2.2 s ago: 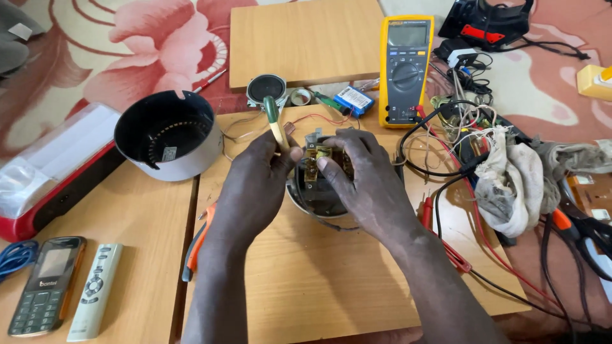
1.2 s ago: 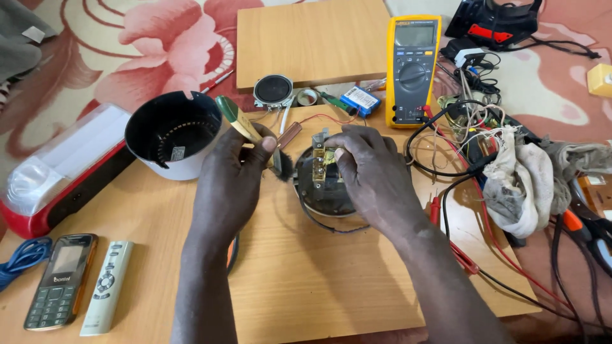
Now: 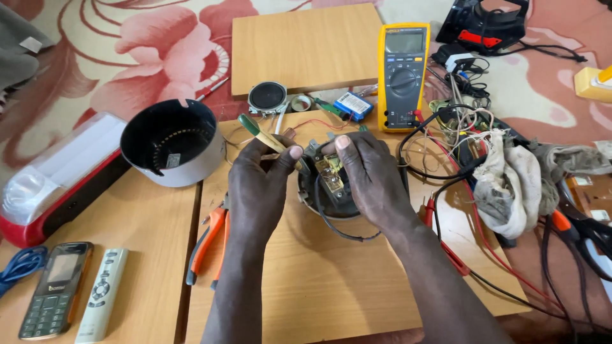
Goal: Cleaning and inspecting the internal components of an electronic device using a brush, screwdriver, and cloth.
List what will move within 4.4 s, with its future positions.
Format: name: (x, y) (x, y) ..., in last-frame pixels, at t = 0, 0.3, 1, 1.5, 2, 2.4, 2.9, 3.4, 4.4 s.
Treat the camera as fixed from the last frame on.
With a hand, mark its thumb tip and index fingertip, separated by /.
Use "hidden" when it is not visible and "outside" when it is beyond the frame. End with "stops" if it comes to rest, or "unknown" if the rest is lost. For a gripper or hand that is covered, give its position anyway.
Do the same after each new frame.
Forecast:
wooden paintbrush with green tip: (273, 143) (301, 172) (290, 166) (264, 154) (279, 159) (265, 144) (309, 180) (287, 151) (252, 131)
left hand: (300, 148)/(293, 146) (322, 180)/(312, 178) (315, 173)/(311, 167) (293, 158)/(296, 143) (310, 171)/(309, 172) (295, 149)/(292, 145) (336, 193)/(335, 186) (309, 160)/(301, 138) (277, 130)/(273, 141)
right hand: (344, 135)/(324, 145) (344, 135)/(325, 145) (337, 138)/(326, 146) (345, 141)/(326, 151) (344, 138)/(324, 153) (344, 139)/(324, 153) (343, 133)/(325, 145) (342, 139)/(324, 149) (334, 141)/(334, 143)

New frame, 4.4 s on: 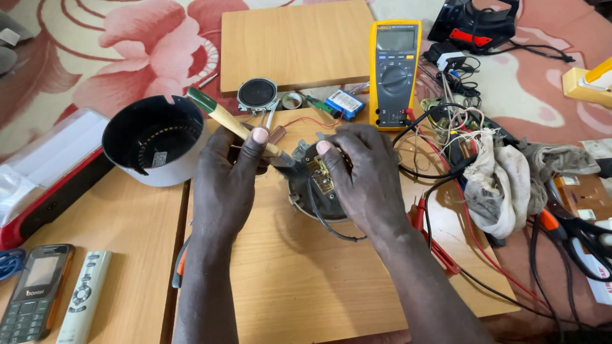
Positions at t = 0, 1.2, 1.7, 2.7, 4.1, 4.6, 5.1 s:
wooden paintbrush with green tip: (239, 129) (409, 102) (355, 170) (388, 130) (373, 134) (384, 133) (407, 125)
left hand: (264, 128)/(261, 139) (310, 193)/(308, 187) (329, 214)/(319, 145) (330, 219)/(330, 170) (331, 216)/(330, 156) (320, 198)/(313, 147) (265, 157)/(287, 150)
right hand: (323, 140)/(323, 142) (369, 119)/(381, 116) (339, 195)/(337, 181) (345, 151)/(352, 136) (339, 144)/(336, 149) (350, 134)/(339, 142) (371, 119)/(360, 129)

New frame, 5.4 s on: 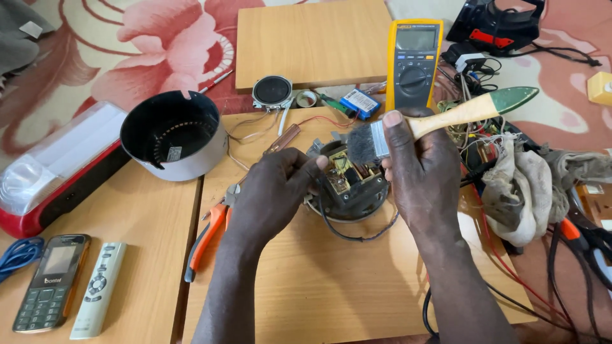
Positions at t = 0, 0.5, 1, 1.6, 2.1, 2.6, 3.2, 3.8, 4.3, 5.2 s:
wooden paintbrush with green tip: (435, 122) (427, 107) (245, 118) (234, 135) (253, 139) (272, 162) (266, 143) (284, 146) stops
red toothbrush: hidden hidden hidden hidden hidden hidden hidden hidden (427, 230) (431, 209)
left hand: (324, 161)/(320, 178) (325, 143)/(316, 146) (259, 118)/(271, 112) (246, 126)/(251, 123) (277, 134)/(275, 128) (313, 168)/(300, 161) (286, 138)/(296, 133) (317, 155)/(305, 168) (325, 182)/(326, 174) (338, 209)/(316, 180)
right hand: (397, 116)/(386, 120) (392, 125)/(383, 116) (353, 164)/(331, 162) (319, 193)/(314, 183) (356, 151)/(353, 150) (353, 150)/(352, 151) (351, 149)/(354, 144) (337, 181)/(324, 182) (421, 150)/(422, 145) (415, 145)/(425, 139)

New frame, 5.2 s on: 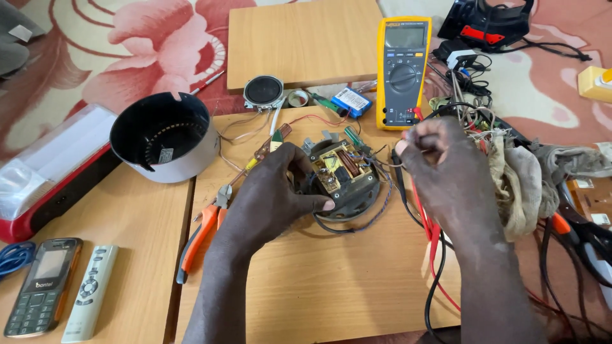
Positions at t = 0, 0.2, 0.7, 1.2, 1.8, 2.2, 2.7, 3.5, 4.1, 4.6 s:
red toothbrush: (421, 205) (442, 222) (392, 144) (382, 142) (390, 123) (376, 146) (395, 133) (385, 137) (393, 149) (413, 149)
left hand: (330, 208)/(307, 179) (345, 222)/(316, 150) (347, 209)/(317, 151) (340, 205)/(321, 148) (347, 215)/(317, 150) (343, 209)/(322, 147) (343, 209)/(320, 150) stops
right hand: (405, 142)/(414, 136) (419, 116)/(425, 107) (400, 141)/(379, 133) (376, 153)/(368, 125) (405, 118)/(415, 107) (381, 123)/(386, 127) (409, 104)/(419, 109) (395, 113)/(389, 119) (406, 119)/(399, 133) (429, 130)/(416, 139)

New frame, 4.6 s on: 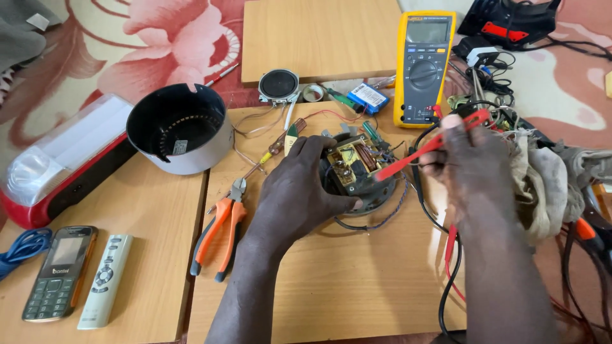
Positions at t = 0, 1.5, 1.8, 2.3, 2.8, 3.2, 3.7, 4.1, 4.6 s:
red toothbrush: (432, 145) (451, 136) (454, 133) (456, 150) (412, 142) (421, 142) (445, 129) (440, 142) (426, 161)
left hand: (355, 205)/(335, 145) (340, 209)/(342, 139) (371, 214)/(340, 136) (360, 208)/(363, 150) (342, 207)/(356, 144) (341, 201)/(353, 144) (344, 205)/(355, 141) (346, 208)/(355, 143) (361, 187)/(369, 179)
right hand: (449, 127)/(435, 135) (483, 106)/(472, 124) (488, 100)/(473, 125) (464, 100)/(444, 123) (422, 110)/(417, 125) (432, 108)/(428, 125) (474, 100)/(459, 112) (463, 110)/(448, 123) (409, 142)/(418, 170)

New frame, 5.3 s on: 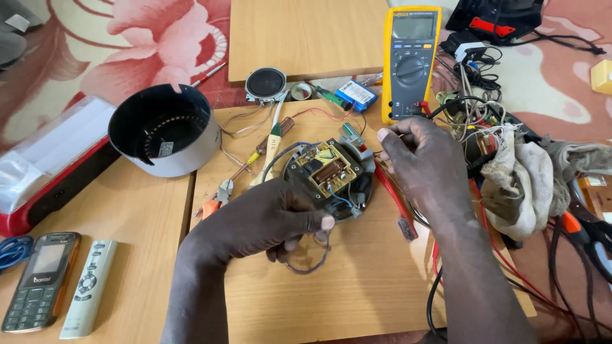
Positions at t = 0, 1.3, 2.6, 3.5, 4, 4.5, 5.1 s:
left hand: (335, 224)/(306, 241) (286, 161)/(297, 158) (327, 170)/(328, 153) (329, 155)/(327, 152) (311, 153)/(308, 160) (307, 151)/(304, 156) (311, 170)/(323, 157)
right hand: (383, 133)/(382, 135) (374, 139)/(369, 141) (333, 159)/(337, 145) (336, 144)/(338, 143) (340, 141)/(337, 147) (366, 156)/(374, 168) (374, 164)/(363, 173)

